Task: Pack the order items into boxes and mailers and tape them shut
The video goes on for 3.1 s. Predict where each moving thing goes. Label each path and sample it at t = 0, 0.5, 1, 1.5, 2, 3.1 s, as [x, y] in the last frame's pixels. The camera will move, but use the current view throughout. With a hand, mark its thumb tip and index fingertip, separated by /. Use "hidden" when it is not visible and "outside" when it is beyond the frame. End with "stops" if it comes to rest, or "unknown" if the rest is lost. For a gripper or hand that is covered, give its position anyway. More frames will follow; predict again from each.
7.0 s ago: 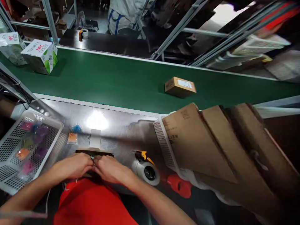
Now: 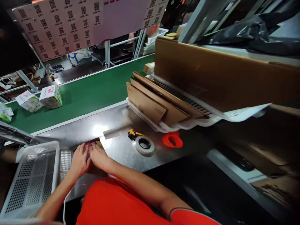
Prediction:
small brown cardboard box: [93, 156] [91, 160] [89, 160] [89, 160] [92, 157] [95, 162]
bunch of pink and purple plastic packets: [89, 151] [92, 153] [94, 156] [88, 158] [91, 152] hidden
left hand: [89, 157]/[88, 146] [97, 162]/[93, 151] unknown

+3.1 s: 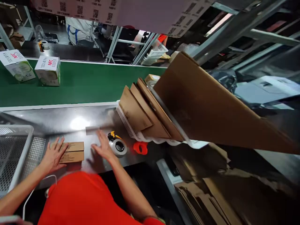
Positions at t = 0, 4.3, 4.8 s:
white shipping label: [92, 131] [92, 130] [90, 144]
left hand: [64, 161]/[68, 144] [64, 151]/[60, 158] [64, 150]/[63, 150]
right hand: [94, 147]/[95, 133] [97, 136]/[93, 129] unknown

